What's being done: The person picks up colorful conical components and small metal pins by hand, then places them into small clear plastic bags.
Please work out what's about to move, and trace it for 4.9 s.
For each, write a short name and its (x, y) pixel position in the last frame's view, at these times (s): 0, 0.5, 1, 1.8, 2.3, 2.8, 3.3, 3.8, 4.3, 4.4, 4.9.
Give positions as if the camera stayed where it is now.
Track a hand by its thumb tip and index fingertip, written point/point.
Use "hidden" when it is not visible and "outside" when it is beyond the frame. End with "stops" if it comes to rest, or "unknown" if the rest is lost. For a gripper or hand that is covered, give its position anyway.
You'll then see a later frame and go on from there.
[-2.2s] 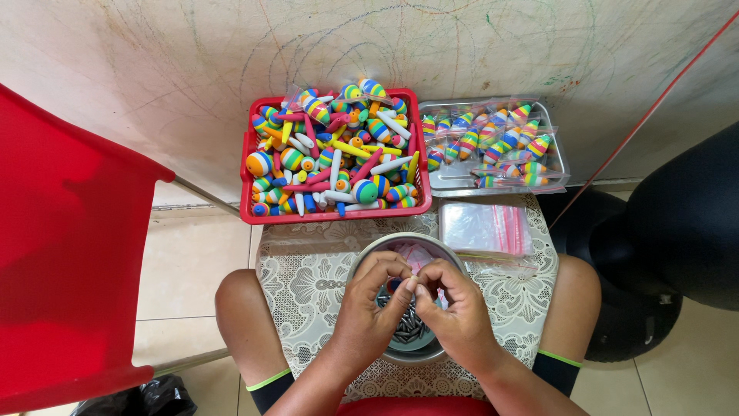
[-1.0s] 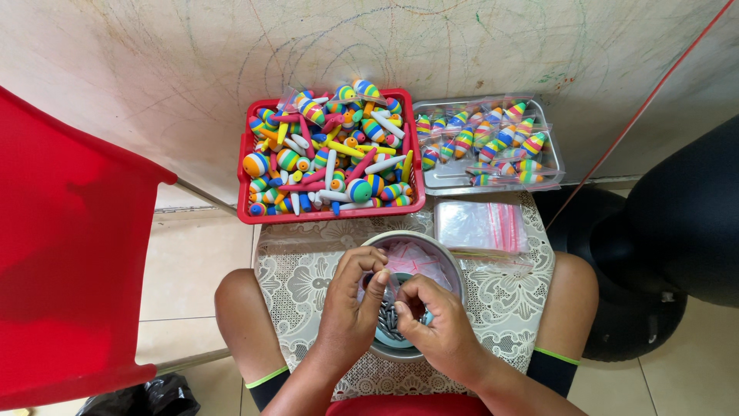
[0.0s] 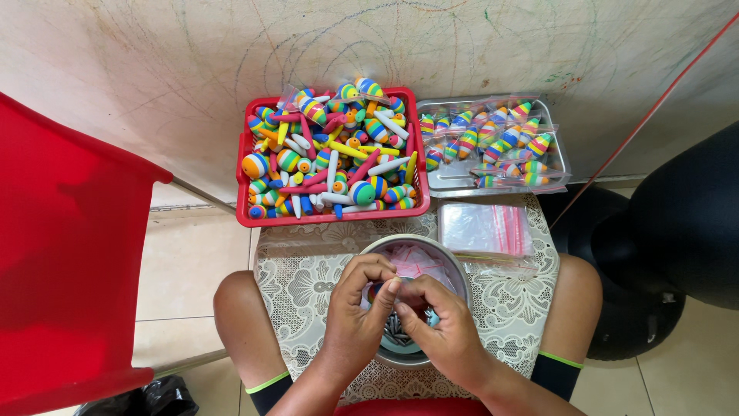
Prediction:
rainbow-striped conical float: (375, 292) (373, 304) (381, 312) (393, 324) (399, 297) (402, 303) (401, 297) (424, 283) (474, 144) (470, 143) (468, 142)
small clear zip bag: (398, 287) (402, 301) (403, 308) (420, 321) (412, 292) (410, 298) (405, 283) (432, 279) (479, 142) (475, 141) (472, 140)
left hand: (395, 280)/(393, 282) (397, 291)/(395, 296) (391, 296)/(389, 298) (418, 321)/(418, 314) (415, 309)/(400, 276) (420, 318)/(396, 274) (386, 278)/(404, 281) (395, 298)/(400, 273) (390, 293)/(390, 266) (391, 291)/(389, 270) (396, 290)/(395, 272)
right hand: (397, 306)/(396, 303) (404, 313)/(392, 298) (409, 323)/(407, 325) (408, 328)/(401, 315) (418, 301)/(409, 291) (417, 304)/(407, 288) (430, 300)/(422, 254) (439, 283)/(432, 274) (490, 141)/(485, 146) (480, 141)/(479, 144) (482, 146)/(489, 150)

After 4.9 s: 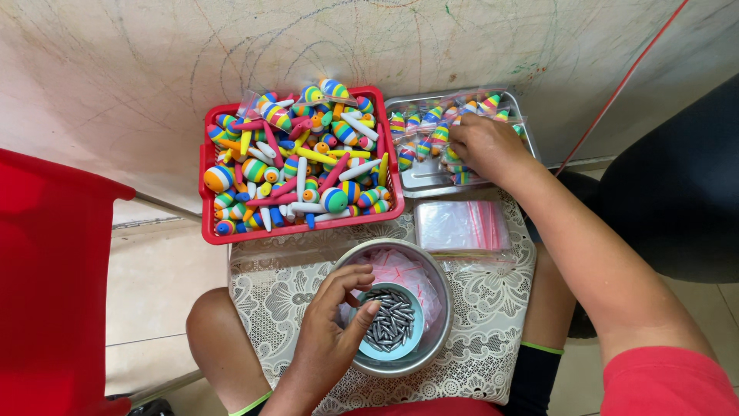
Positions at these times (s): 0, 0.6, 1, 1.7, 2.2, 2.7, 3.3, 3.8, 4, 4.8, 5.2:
small clear zip bag: hidden hidden hidden hidden hidden hidden hidden hidden hidden (407, 279) (402, 294)
left hand: (375, 300)/(373, 281) (373, 301)/(371, 280) (371, 305)/(370, 284) (375, 310)/(373, 288) (353, 306)/(352, 292) (352, 300)/(347, 291) (365, 300)/(356, 286) (364, 298)/(356, 282) (363, 296)/(356, 281) (404, 297)/(400, 299) (394, 295)/(399, 294)
right hand: (454, 142)/(462, 145) (439, 154)/(434, 152) (400, 166)/(395, 158) (390, 163)/(390, 153) (415, 158)/(413, 150) (422, 274)/(412, 266) (411, 269)/(416, 266) (409, 265)/(414, 267) (410, 265)/(416, 265) (424, 287)/(416, 261) (413, 294)/(408, 288)

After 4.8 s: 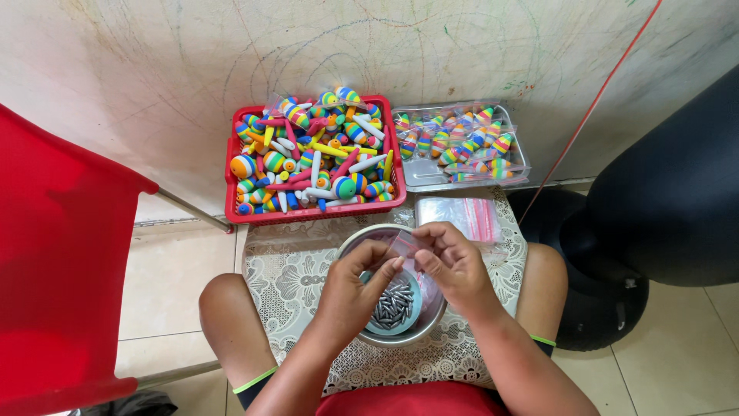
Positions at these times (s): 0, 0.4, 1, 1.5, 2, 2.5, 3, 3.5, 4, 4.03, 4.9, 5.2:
small clear zip bag: (405, 248) (400, 263) (396, 248) (404, 270) (404, 266) (403, 271) (405, 279) (400, 279) (396, 278) (394, 278) (384, 270) (384, 270)
left hand: (401, 261)/(398, 266) (393, 261)/(397, 261) (402, 278)/(379, 233) (423, 287)/(414, 258) (417, 282)/(405, 255) (417, 282)/(405, 255) (418, 283)/(414, 260) (412, 280)/(407, 258) (402, 289)/(406, 257) (402, 289)/(406, 258) (402, 280)/(391, 256) (404, 282)/(393, 254)
right hand: (419, 255)/(413, 236) (410, 266)/(406, 261) (408, 255)/(409, 261) (410, 256)/(432, 284) (453, 261)/(435, 243) (419, 281)/(414, 269) (408, 288)/(409, 283) (401, 293)/(402, 283) (398, 287)/(400, 281) (397, 288)/(399, 281) (490, 201)/(498, 182) (481, 152)/(482, 139)

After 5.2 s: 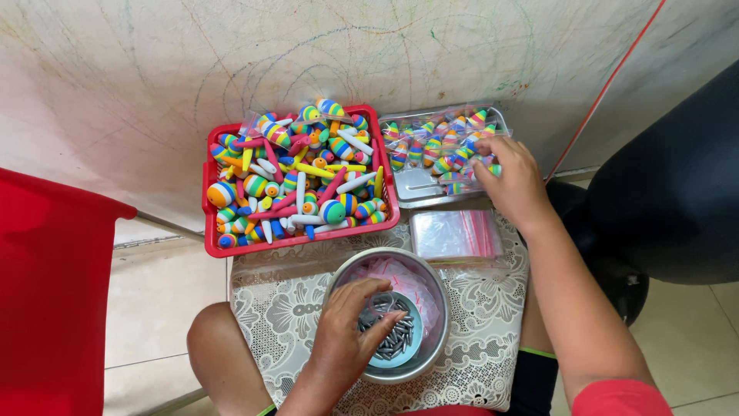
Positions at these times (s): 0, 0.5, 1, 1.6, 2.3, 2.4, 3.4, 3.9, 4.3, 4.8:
small clear zip bag: (380, 305) (382, 307) (384, 307) (385, 308) (386, 311) (386, 312) (390, 312) (383, 311) (369, 301) (400, 315)
bagged rainbow-striped float: hidden hidden (464, 149) (455, 135) (320, 93) (302, 96) (281, 114) stops
left hand: (402, 316)/(388, 286) (405, 317)/(391, 287) (404, 316)/(392, 288) (404, 320)/(394, 288) (408, 323)/(396, 290) (408, 325)/(397, 290) (408, 327)/(396, 291) (402, 323)/(390, 284) (392, 310)/(370, 266) (405, 322)/(403, 292)
right hand: (476, 163)/(476, 149) (456, 157)/(455, 149) (461, 150)/(464, 151) (469, 126)/(468, 125) (323, 99)/(328, 87) (304, 103)/(309, 93) (297, 106)/(302, 114) (326, 108)/(329, 106) (446, 236)/(444, 224) (396, 322)/(398, 312)

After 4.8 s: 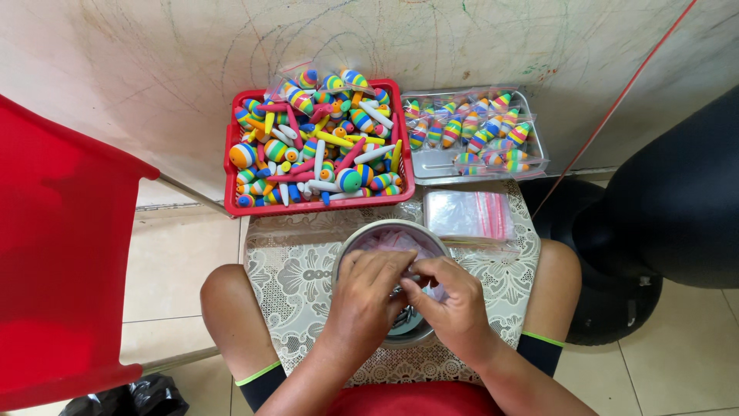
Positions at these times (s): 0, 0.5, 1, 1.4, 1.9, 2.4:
small clear zip bag: (409, 277) (404, 264) (404, 273) (396, 269) (397, 275) (398, 279)
left hand: (413, 285)/(413, 256) (385, 261)/(383, 269) (421, 283)/(412, 251) (410, 281)/(400, 252) (418, 284)/(405, 251) (419, 288)/(407, 253)
right hand: (404, 283)/(407, 275) (427, 272)/(421, 264) (412, 281)/(407, 279) (408, 276)/(397, 271) (422, 202)/(421, 186) (380, 160)/(381, 143)

